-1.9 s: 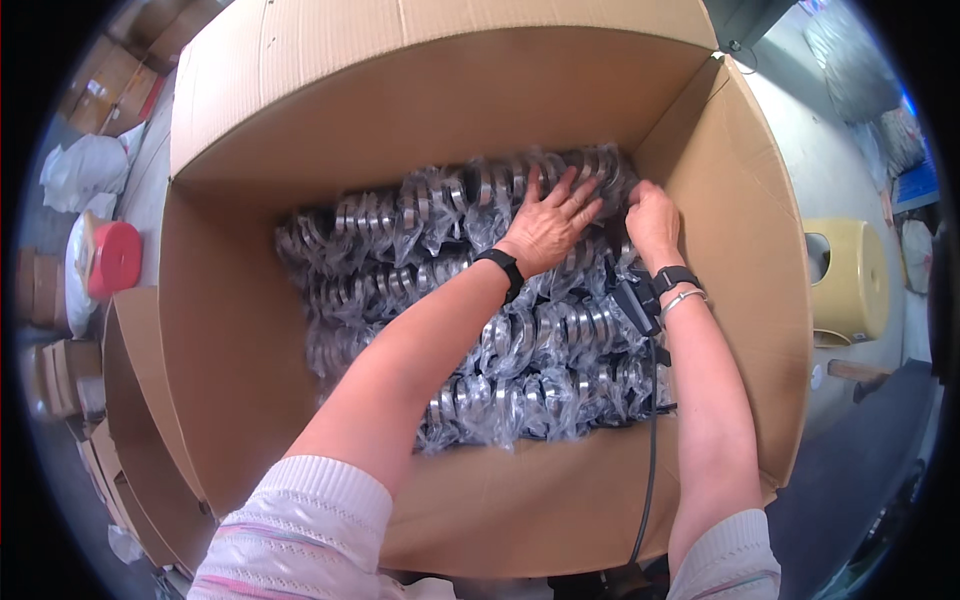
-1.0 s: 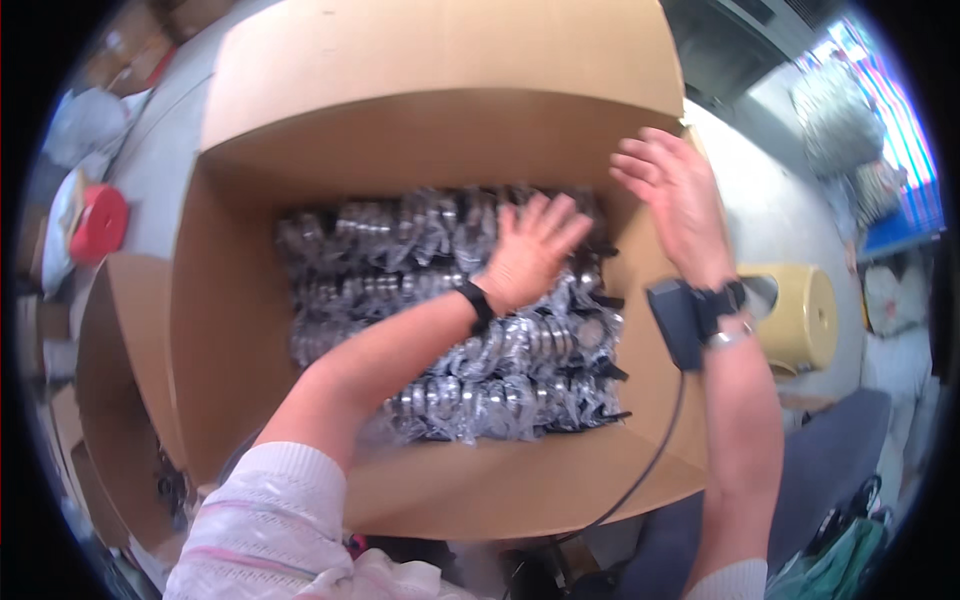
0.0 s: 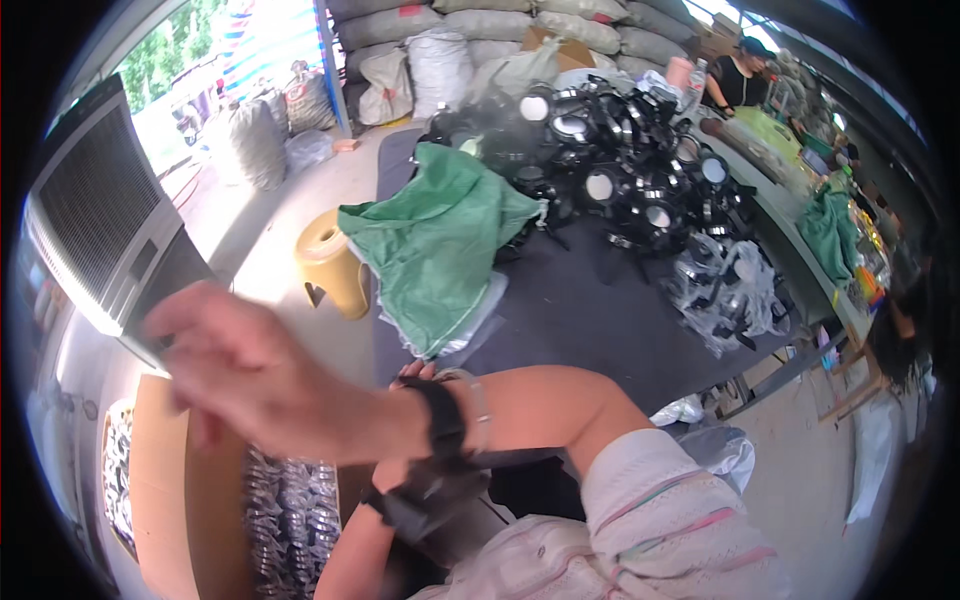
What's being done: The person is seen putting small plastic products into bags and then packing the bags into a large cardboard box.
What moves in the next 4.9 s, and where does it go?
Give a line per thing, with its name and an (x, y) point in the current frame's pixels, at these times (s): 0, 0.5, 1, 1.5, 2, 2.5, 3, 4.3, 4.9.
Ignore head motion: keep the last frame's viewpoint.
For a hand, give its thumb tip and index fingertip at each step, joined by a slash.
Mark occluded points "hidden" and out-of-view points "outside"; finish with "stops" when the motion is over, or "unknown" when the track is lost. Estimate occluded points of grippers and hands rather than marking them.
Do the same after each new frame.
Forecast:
stack of bagged plastic parts: hidden hidden hidden hidden hidden hidden hidden (689, 250) (606, 325)
left hand: (444, 390)/(430, 358) (464, 376)/(442, 348) (452, 379)/(433, 360) (470, 385)/(446, 358) (470, 398)/(447, 360) (433, 407)/(421, 372) (437, 403)/(423, 370) (446, 378)/(429, 354) (442, 376)/(426, 353)
right hand: (185, 357)/(171, 329) (643, 408)/(644, 413) (615, 480)/(615, 489) (639, 489)/(645, 485) (638, 535)/(646, 534) (640, 542)/(639, 543) (644, 535)/(639, 535) (671, 262)/(671, 260) (607, 317)/(608, 314)

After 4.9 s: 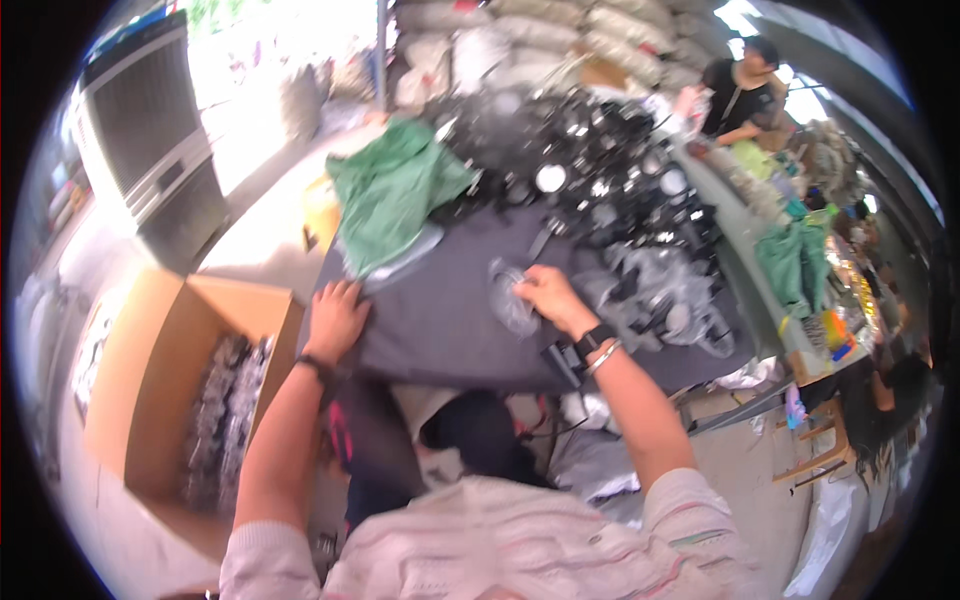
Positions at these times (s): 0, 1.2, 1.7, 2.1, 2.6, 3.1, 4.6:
stack of bagged plastic parts: (511, 295) (465, 345) (478, 328) (485, 328) (486, 327) (487, 327) (469, 323)
bagged black and silver part: hidden (581, 282) (497, 328) (500, 328) (503, 327) (502, 328) hidden
bagged black and silver part: hidden hidden hidden (622, 274) (618, 276) (524, 291) (480, 320)
left hand: (362, 309)/(355, 288) (472, 327)/(473, 290) (478, 325)/(474, 292) (481, 327)/(478, 296) (484, 324)/(481, 294) (482, 324)/(482, 293) (470, 326)/(471, 288)
right hand: (513, 288)/(517, 287) (571, 299)/(574, 300) (509, 280)/(515, 280) (624, 270)/(625, 271) (621, 268)/(626, 267) (529, 303)/(526, 298) (485, 326)/(467, 313)

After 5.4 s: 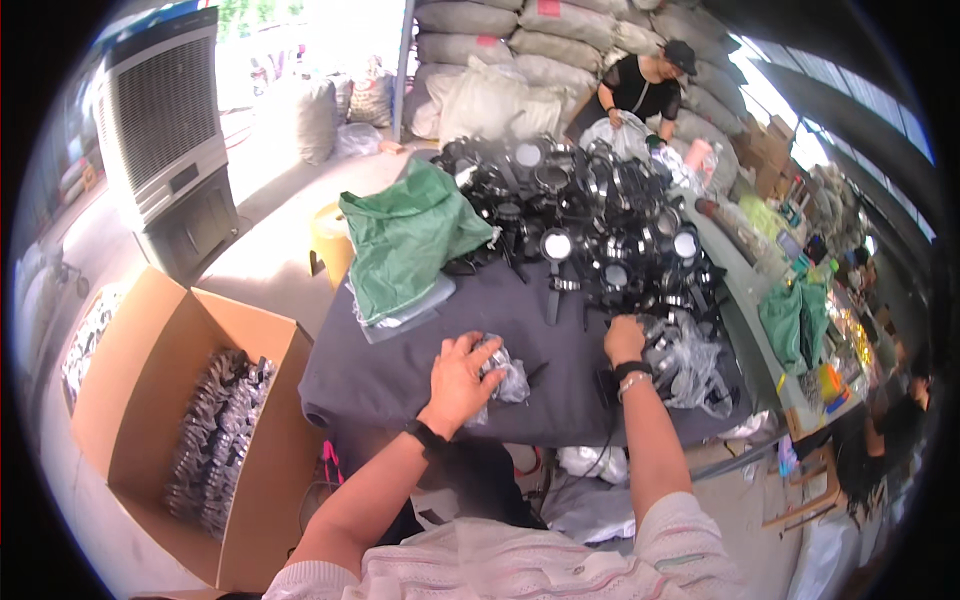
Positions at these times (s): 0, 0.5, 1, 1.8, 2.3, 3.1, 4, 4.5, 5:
bagged black and silver part: (645, 333) (554, 339) (550, 330) (510, 353) (509, 360) hidden hidden hidden hidden
left hand: (498, 375)/(497, 343) (500, 368)/(499, 337) (499, 372)/(498, 342) (499, 371)/(493, 336) (494, 371)/(500, 337) (497, 371)/(500, 338) (481, 372)/(490, 338) (486, 368)/(470, 313) (492, 371)/(462, 331)
right hand: (606, 333)/(615, 325) (558, 368)/(557, 352) (541, 342)/(546, 337) (513, 352)/(507, 349) (516, 360)/(519, 342) (520, 343)/(528, 349) (502, 344)/(510, 341) (500, 354)/(500, 343) (502, 365)/(504, 351)

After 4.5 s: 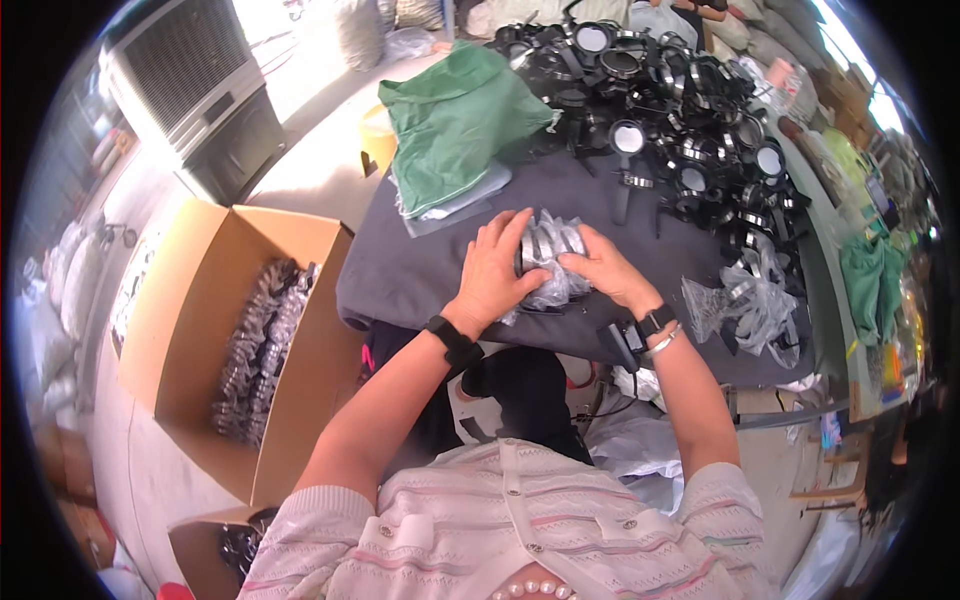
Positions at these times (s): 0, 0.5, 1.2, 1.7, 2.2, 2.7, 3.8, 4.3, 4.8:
stack of bagged plastic parts: (549, 259) (549, 263) (574, 256) (432, 230) (191, 320) (231, 415) (253, 429) stops
left hand: (542, 271)/(526, 207) (548, 276)/(517, 228) (568, 267)/(553, 222) (414, 244)/(394, 208) (174, 325)/(164, 320) (217, 418)/(214, 425) (236, 436)/(241, 443) (239, 428)/(231, 435) (246, 416)/(234, 421)
right hand: (560, 256)/(561, 244) (561, 270)/(564, 253) (592, 251)/(587, 241) (449, 224)/(442, 209) (191, 313)/(188, 312) (231, 403)/(231, 406) (264, 425)/(253, 415) stops

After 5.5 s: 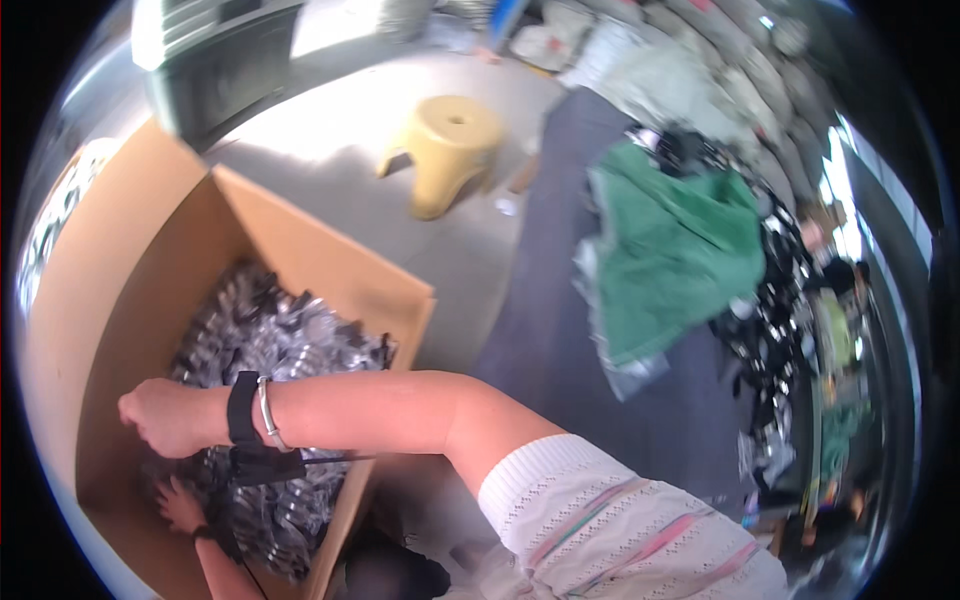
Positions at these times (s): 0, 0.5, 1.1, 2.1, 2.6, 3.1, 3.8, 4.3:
stack of bagged plastic parts: hidden hidden hidden (751, 412) (683, 474) (685, 474) (693, 462) (691, 462)
bagged black and silver part: hidden hidden hidden hidden hidden (792, 394) (701, 461) (700, 459)
left hand: (174, 473)/(157, 480) (143, 361)/(139, 328) (667, 436)/(665, 421) (671, 426)/(669, 405) (697, 450)/(708, 433) (699, 452)/(715, 424) stops
right hand: (148, 429)/(138, 424) (738, 443)/(740, 406) (781, 396)/(784, 392) (748, 422)/(752, 413) (773, 400)/(771, 398) (779, 402)/(780, 403) (764, 442)/(767, 442) (771, 437)/(780, 442)

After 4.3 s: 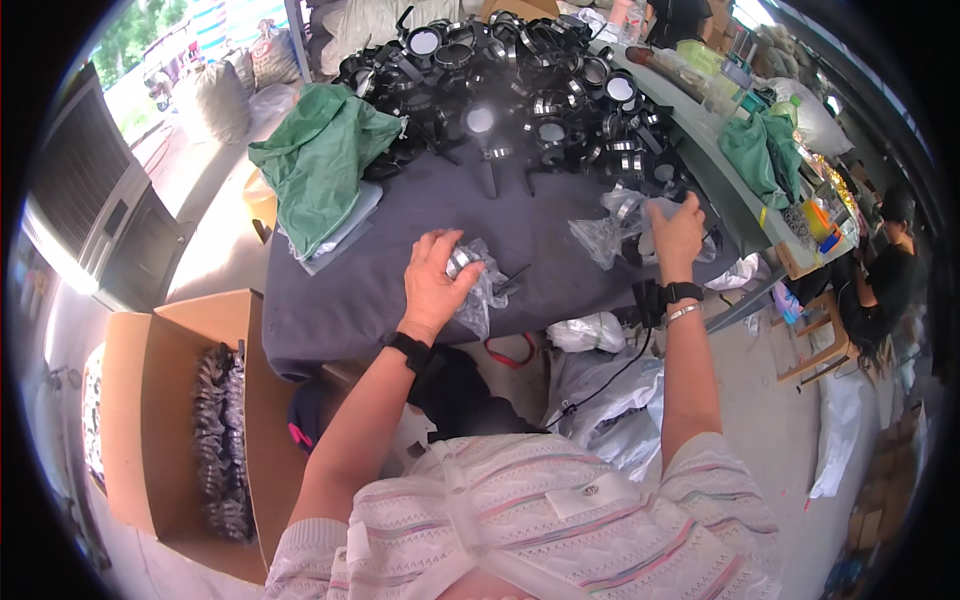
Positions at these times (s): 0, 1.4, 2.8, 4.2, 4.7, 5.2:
stack of bagged plastic parts: (474, 280) (480, 277) (480, 267) (483, 266) (489, 261) (489, 254)
bagged black and silver part: (667, 225) (531, 220) (493, 252) hidden hidden hidden
bagged black and silver part: (627, 210) (627, 210) (632, 213) (497, 256) hidden hidden
bagged black and silver part: hidden hidden (672, 221) (672, 221) (653, 208) (499, 239)
left hand: (479, 267)/(460, 234) (485, 270)/(466, 231) (481, 260)/(469, 224) (474, 259)/(472, 219) stops
right hand: (659, 204)/(684, 204) (546, 232)/(537, 215) (621, 223)/(636, 223) (576, 196)/(582, 200) (643, 206)/(648, 206) (505, 236)/(496, 234)

